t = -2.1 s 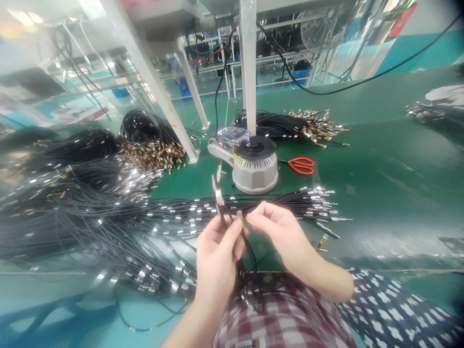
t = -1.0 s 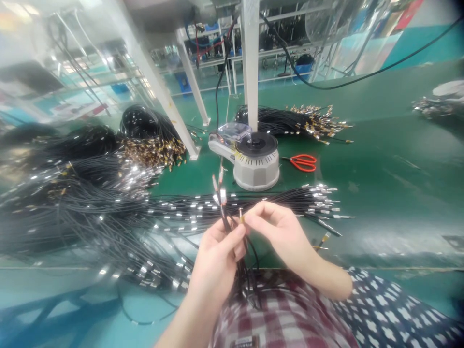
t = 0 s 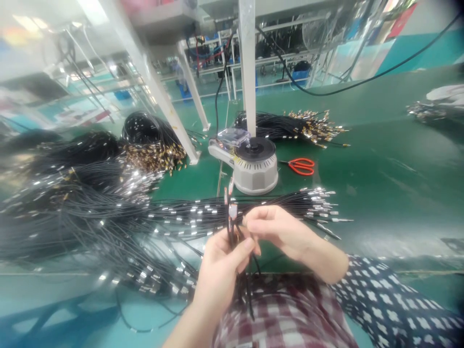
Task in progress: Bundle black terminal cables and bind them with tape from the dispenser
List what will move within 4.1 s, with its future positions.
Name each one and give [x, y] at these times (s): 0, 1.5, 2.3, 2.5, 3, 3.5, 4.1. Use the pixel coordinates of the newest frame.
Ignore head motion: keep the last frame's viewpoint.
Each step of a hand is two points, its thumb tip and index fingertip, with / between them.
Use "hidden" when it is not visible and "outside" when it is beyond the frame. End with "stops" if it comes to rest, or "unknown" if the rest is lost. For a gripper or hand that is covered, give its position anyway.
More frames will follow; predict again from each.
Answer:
small bunch of black terminal cables: [233, 234] [233, 234] [246, 239] [242, 232] [233, 242] [242, 257] [248, 262]
red-handled scissors: [299, 166] [299, 166] [302, 171] [300, 171] [314, 193] [312, 252] [317, 258]
left hand: [255, 235]/[253, 238] [255, 230]/[246, 228] [271, 241]/[273, 244] [267, 235]/[265, 232] [261, 245]/[257, 245] [266, 264]/[264, 266] [272, 267]/[270, 277]
right hand: [248, 226]/[251, 233] [250, 236]/[256, 246] [301, 173]/[301, 167] [302, 173]/[303, 168] [308, 200]/[303, 205] [304, 259]/[335, 246] [311, 261]/[343, 253]

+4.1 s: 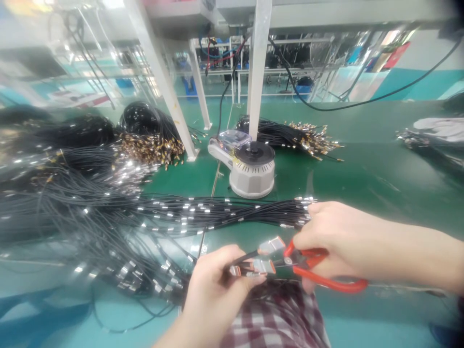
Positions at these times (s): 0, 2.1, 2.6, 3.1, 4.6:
small bunch of black terminal cables: [238, 264] [200, 231] [201, 235] [229, 237] [225, 239]
red-handled scissors: [308, 264] [311, 176] stops
yellow tape strip: hidden [231, 160] [231, 156] [256, 241] [241, 227]
left hand: [262, 271]/[258, 281] [219, 231]/[226, 238] [220, 231]/[227, 237] [245, 238]/[245, 237] [241, 237]/[236, 226]
right hand: [300, 268]/[331, 262] [236, 166]/[233, 169] [239, 162]/[233, 161] [245, 223]/[260, 265] [240, 233]/[251, 226]

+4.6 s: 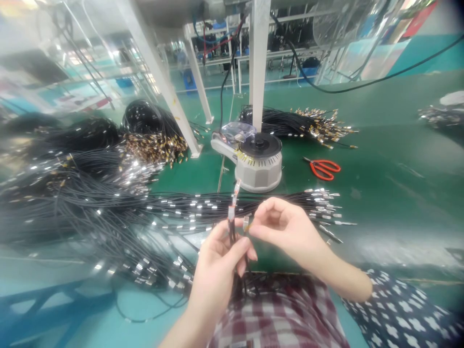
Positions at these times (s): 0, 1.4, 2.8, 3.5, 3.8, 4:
small bunch of black terminal cables: [233, 236] [222, 238] [221, 234] [222, 239] [223, 239] [230, 237]
yellow tape strip: [249, 224] [249, 226] [241, 227] [245, 232] [247, 234] hidden
left hand: [250, 234]/[244, 223] [247, 232]/[240, 226] [246, 230]/[245, 241] [247, 234]/[243, 244] [249, 239]/[246, 245] [254, 245]/[249, 230]
right hand: [249, 230]/[260, 223] [251, 224]/[266, 223] [242, 222]/[265, 216] [239, 228]/[254, 212] [250, 227]/[253, 214] [258, 222]/[253, 223]

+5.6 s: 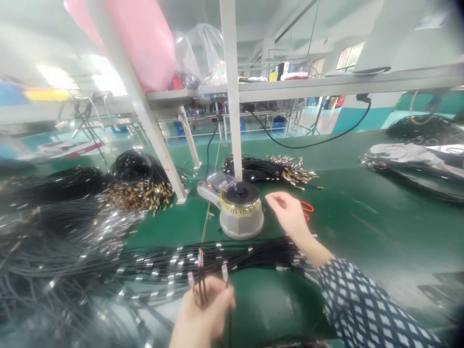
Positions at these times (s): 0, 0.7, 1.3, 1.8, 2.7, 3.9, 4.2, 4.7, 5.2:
small bunch of black terminal cables: [202, 289] [204, 292] [205, 295] [208, 302] [211, 309] [214, 291] [215, 290] [213, 299] [222, 289]
yellow tape strip: hidden [257, 201] [260, 198] [241, 272] [234, 275] [228, 278] [227, 282] [222, 274] [233, 243]
right hand: [259, 203]/[260, 209] [260, 198]/[262, 202] [261, 198]/[264, 195] [241, 284]/[249, 291] [235, 288]/[243, 295] [228, 283]/[236, 294] [228, 285]/[233, 288] [228, 295]/[231, 294] [239, 272]/[234, 265]

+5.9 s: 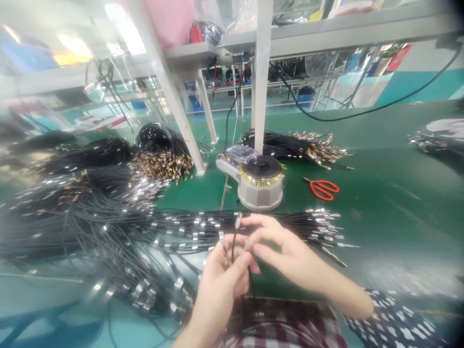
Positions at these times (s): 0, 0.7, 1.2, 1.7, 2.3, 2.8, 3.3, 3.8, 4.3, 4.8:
small bunch of black terminal cables: [233, 253] [226, 259] [227, 262] [229, 265] [229, 264] [228, 257] [230, 251] [233, 250] [235, 255] [236, 259]
yellow tape strip: [239, 216] [244, 233] [249, 248] [250, 249] [249, 249] [248, 248] [247, 247] [247, 244] [251, 243] [257, 253]
left hand: [252, 248]/[248, 244] [254, 249]/[245, 251] [254, 253]/[245, 252] [255, 255]/[248, 255] [255, 255]/[247, 255] [245, 246]/[245, 256] [243, 244]/[241, 253] [250, 248]/[243, 253] [255, 249]/[247, 255] [259, 254]/[256, 260]
right hand: [254, 246]/[252, 250] [251, 248]/[266, 240] [249, 248]/[264, 240] [251, 249]/[264, 240] [253, 249]/[262, 242] [251, 249]/[264, 239] [252, 247]/[267, 235] [252, 242]/[268, 232] [251, 241]/[275, 234] [257, 242]/[263, 234]

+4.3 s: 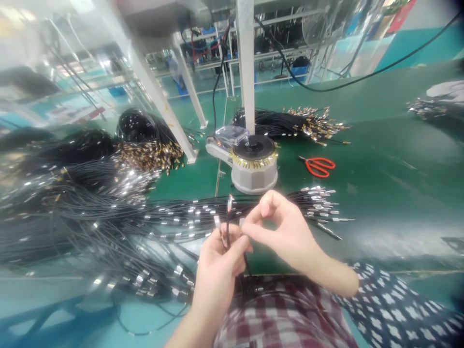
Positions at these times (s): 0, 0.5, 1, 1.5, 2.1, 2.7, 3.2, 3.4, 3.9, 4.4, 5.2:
small bunch of black terminal cables: [228, 241] [229, 245] [239, 239] [209, 247] [248, 251] [260, 254] [245, 248] [246, 247] [242, 240] [248, 246] [243, 241]
yellow tape strip: [242, 228] [249, 237] hidden hidden hidden hidden hidden hidden hidden hidden hidden
left hand: [248, 233]/[241, 239] [251, 238]/[250, 243] [250, 233]/[263, 241] [219, 229]/[233, 225] [265, 237]/[269, 257] [261, 252]/[272, 261] [244, 235]/[257, 236] [247, 238]/[256, 241] [248, 233]/[257, 239] [261, 242]/[268, 255] [254, 233]/[261, 240]
right hand: [243, 227]/[268, 217] [249, 226]/[255, 218] [246, 223]/[245, 229] [260, 221]/[264, 236] [249, 233]/[243, 232] [253, 244]/[256, 246] [248, 230]/[246, 213] [248, 227]/[249, 220] [250, 218]/[240, 209] [242, 232]/[241, 237] [273, 142]/[273, 145]

